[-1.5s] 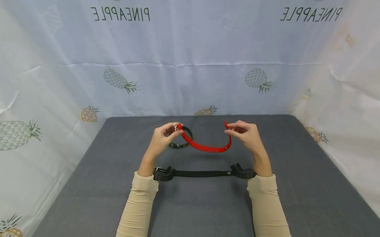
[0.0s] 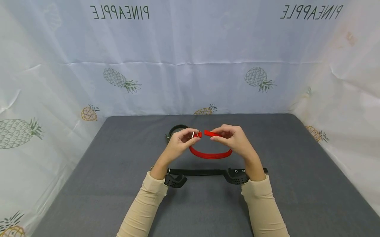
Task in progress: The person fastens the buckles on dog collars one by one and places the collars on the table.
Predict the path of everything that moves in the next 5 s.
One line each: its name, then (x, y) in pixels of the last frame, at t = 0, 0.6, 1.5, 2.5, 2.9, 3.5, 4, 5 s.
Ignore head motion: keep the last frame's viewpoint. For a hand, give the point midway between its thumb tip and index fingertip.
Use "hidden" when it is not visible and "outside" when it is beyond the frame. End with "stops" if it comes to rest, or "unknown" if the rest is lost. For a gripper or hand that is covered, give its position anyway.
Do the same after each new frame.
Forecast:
red dog collar: (210, 155) (210, 155) (208, 156) (206, 156) (205, 158) (204, 163) (205, 161) (202, 158)
left hand: (199, 138) (202, 141) (202, 144) (202, 145) (202, 146) (204, 142) (198, 136) (200, 139)
right hand: (212, 139) (211, 141) (210, 143) (208, 141) (204, 143) (204, 140) (208, 136) (200, 139)

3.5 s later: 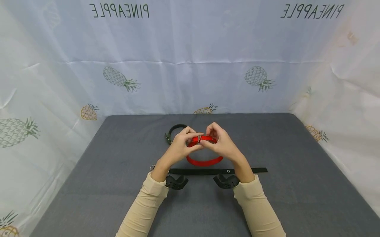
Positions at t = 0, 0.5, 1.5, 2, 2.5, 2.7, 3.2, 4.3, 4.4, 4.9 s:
red dog collar: (204, 163) (205, 160) (202, 157) (202, 159) (203, 156) (203, 155) (204, 156) (205, 153) stops
left hand: (204, 142) (198, 135) (200, 139) (199, 139) (195, 135) (193, 133) (192, 133) (183, 125) (183, 125) (188, 129)
right hand: (204, 140) (208, 135) (200, 139) (199, 140) (201, 138) (202, 137) (203, 137) (206, 135) stops

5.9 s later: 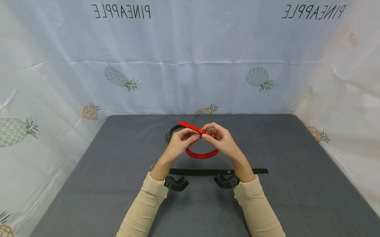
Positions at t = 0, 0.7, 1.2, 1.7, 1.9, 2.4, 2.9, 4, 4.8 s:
right hand: (202, 135) (201, 135) (201, 138) (207, 134) (207, 134) (209, 132) (209, 129) (207, 135) (205, 138)

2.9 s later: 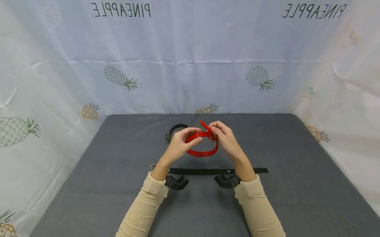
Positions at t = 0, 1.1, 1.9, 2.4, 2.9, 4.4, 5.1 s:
red dog collar: (202, 153) (201, 149) (200, 150) (201, 153) (201, 153) (201, 146) (207, 140)
left hand: (201, 136) (201, 137) (201, 138) (200, 136) (199, 135) (190, 128) (181, 124)
right hand: (210, 128) (207, 134) (205, 138) (207, 137) (207, 135) (215, 132) (213, 132)

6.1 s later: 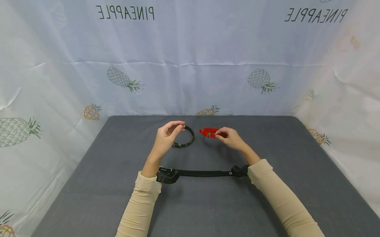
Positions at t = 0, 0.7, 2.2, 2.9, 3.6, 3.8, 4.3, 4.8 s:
left hand: (183, 126) (184, 127) (185, 128) (178, 128) (167, 152) (166, 157) (165, 167) (164, 172)
right hand: (216, 137) (214, 139) (212, 146) (226, 143) (250, 160) (254, 164) (258, 170) (260, 176)

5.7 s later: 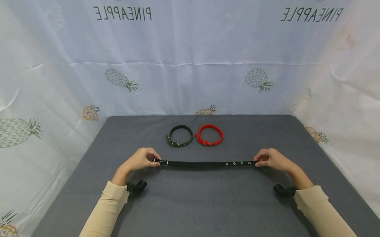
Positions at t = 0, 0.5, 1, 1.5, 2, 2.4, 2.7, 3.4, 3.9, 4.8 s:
black dog collar: (206, 165) (206, 154) (206, 140) (207, 129) (208, 139) (208, 144) (209, 152) (210, 162) (212, 162) (211, 159)
left hand: (159, 165) (157, 155) (155, 138) (158, 128) (172, 128) (184, 128) (190, 130) (200, 130) (204, 134) (208, 143)
right hand: (256, 165) (258, 155) (260, 142) (259, 133) (245, 130) (232, 127) (223, 131) (218, 134) (217, 135) (211, 143)

